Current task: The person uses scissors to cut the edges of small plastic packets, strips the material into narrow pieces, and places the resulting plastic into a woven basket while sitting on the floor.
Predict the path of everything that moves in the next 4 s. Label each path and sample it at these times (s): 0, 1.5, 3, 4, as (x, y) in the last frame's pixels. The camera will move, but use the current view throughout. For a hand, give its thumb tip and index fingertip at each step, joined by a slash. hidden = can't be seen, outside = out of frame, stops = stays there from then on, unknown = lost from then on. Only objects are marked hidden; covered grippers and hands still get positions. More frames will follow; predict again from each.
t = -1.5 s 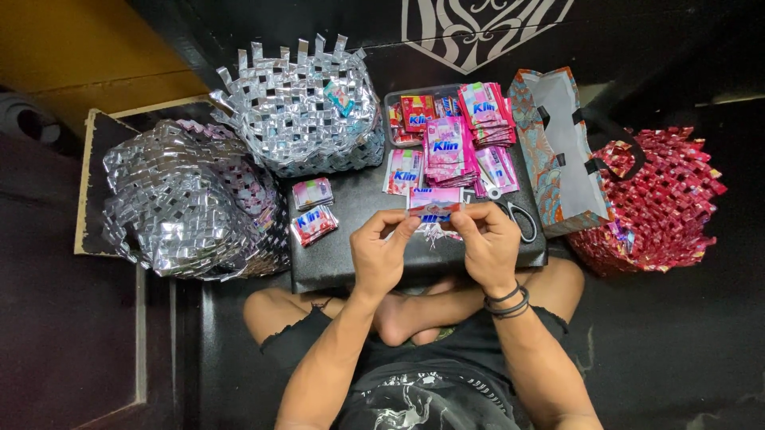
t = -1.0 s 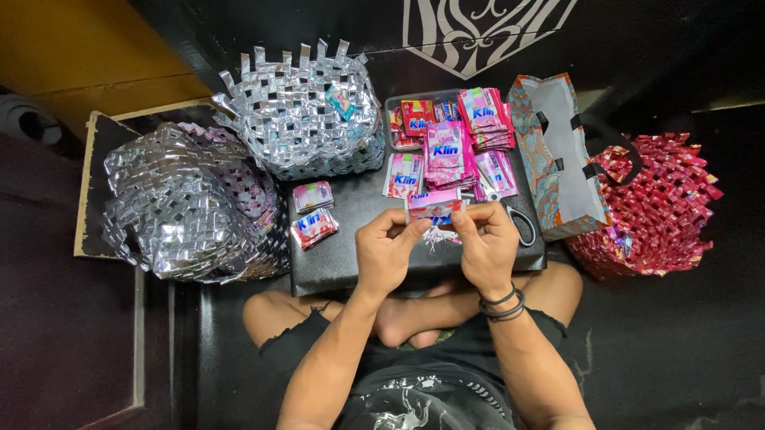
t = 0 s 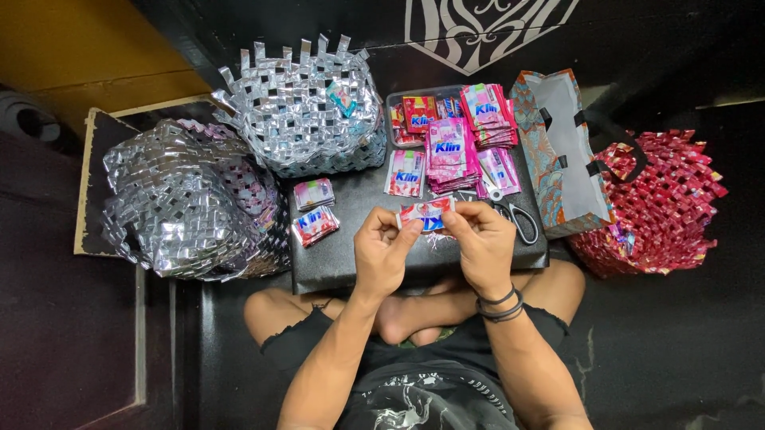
pink and red Klin plastic packet: (426, 216) (429, 224) (417, 221) (415, 237)
left hand: (418, 225)/(406, 232) (440, 233)/(432, 221) (428, 225)/(419, 224) (423, 220)/(418, 218)
right hand: (447, 214)/(449, 210) (445, 218)/(444, 216) (434, 225)/(435, 225) (430, 224)/(428, 225)

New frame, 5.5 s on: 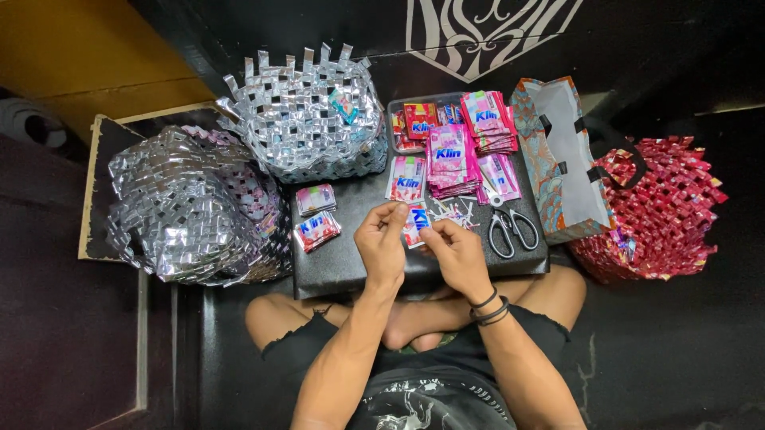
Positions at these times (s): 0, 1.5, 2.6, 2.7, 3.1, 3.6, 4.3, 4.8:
pink and red Klin plastic packet: (415, 227) (419, 231) (421, 235) (421, 235) (422, 230) (419, 223) (431, 222) (425, 221)
left hand: (408, 205)/(404, 203) (418, 227)/(417, 219) (421, 240)/(420, 224) (422, 240)/(420, 224) (419, 233)/(415, 219) (430, 233)/(414, 208) (430, 237)/(419, 220) (418, 236)/(397, 205)
right hand: (423, 232)/(420, 235) (431, 229)/(432, 221) (429, 228)/(434, 231) (428, 229)/(434, 232) (429, 236)/(432, 233) (439, 218)/(438, 230) (433, 237)/(433, 234) (458, 219)/(463, 197)

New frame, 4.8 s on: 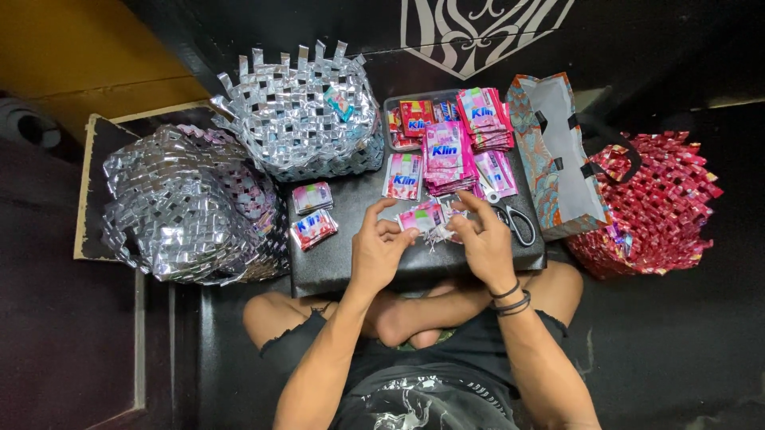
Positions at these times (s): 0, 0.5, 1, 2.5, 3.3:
pink and red Klin plastic packet: (422, 219) (433, 215) (416, 210) (394, 193) (399, 197)
scissors with black and white handles: (498, 205) (498, 205) (498, 205) (433, 271) (429, 267)
left hand: (415, 233)/(394, 202) (421, 232)/(412, 227) (410, 215)/(403, 206) (393, 216)/(383, 197) (405, 216)/(389, 203)
right hand: (455, 216)/(460, 194) (455, 216)/(455, 217) (471, 223)/(478, 216) (428, 308)/(427, 285) (420, 291)/(419, 270)

